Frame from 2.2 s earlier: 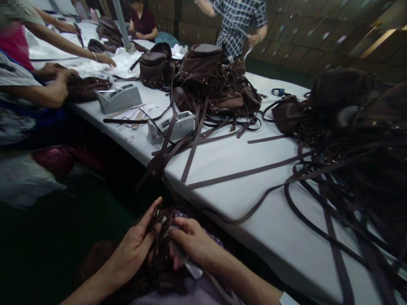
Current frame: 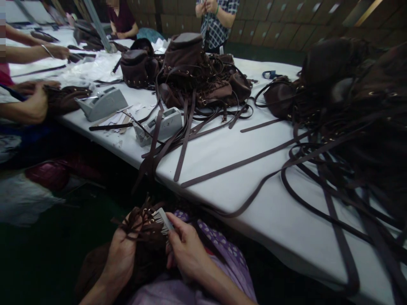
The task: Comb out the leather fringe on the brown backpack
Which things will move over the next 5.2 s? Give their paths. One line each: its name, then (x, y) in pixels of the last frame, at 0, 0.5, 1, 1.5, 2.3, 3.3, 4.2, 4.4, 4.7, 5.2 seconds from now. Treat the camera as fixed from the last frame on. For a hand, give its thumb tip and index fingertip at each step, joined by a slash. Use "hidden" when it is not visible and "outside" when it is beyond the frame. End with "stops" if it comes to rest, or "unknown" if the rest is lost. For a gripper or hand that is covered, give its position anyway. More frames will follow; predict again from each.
white plastic comb: (168, 227) (172, 244) (187, 243) (196, 225) (154, 285) (213, 226) hidden hidden hidden (171, 254)
brown fringed leather backpack: (134, 258) (136, 257) (140, 256) (138, 254) (122, 284) (137, 269) hidden hidden hidden (132, 272)
left hand: (143, 215)/(144, 212) (158, 223)/(153, 223) (166, 234)/(170, 229) (147, 223)/(142, 212) (175, 236)/(178, 238) (153, 217)/(158, 235) unknown
right hand: (168, 230)/(162, 213) (167, 222)/(159, 218) (185, 227)/(172, 217) (194, 212)/(189, 198) (151, 267)/(146, 281) (210, 212)/(198, 200) unknown

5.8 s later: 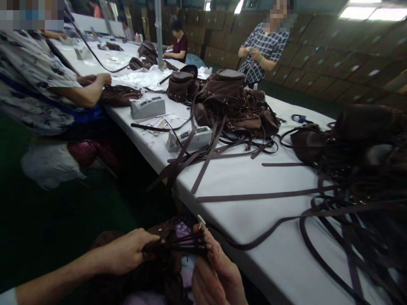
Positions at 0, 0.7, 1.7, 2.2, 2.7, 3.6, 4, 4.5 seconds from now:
white plastic comb: (207, 244) (190, 244) (172, 271) (231, 276) (161, 216) (182, 259) (208, 255) (246, 231)
brown fringed leather backpack: (145, 269) (157, 249) (166, 239) (164, 241) (160, 267) (154, 267) (145, 270) (146, 264)
left hand: (164, 250)/(167, 258) (181, 225)/(183, 235) (169, 197)/(163, 204) (165, 215)/(162, 227) (181, 244)/(182, 255) (148, 287)/(170, 253) (162, 263)/(165, 271) (155, 251)/(163, 247)
right hand: (212, 243)/(196, 227) (191, 244)/(180, 222) (183, 280)/(170, 242) (232, 279)/(201, 234) (163, 247)/(160, 228) (186, 249)/(181, 280) (219, 249)/(186, 225) (229, 243)/(225, 215)

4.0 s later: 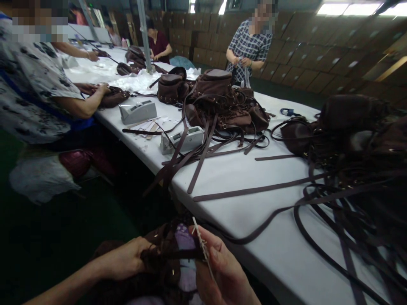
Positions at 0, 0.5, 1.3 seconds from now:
white plastic comb: (203, 250) (239, 224) (191, 239)
brown fringed leather backpack: (145, 273) (146, 267) (143, 253)
left hand: (161, 264)/(166, 272) (154, 253)/(163, 249) (105, 230)/(119, 224)
right hand: (213, 243)/(181, 224) (223, 237)/(220, 211) (176, 237)/(177, 234)

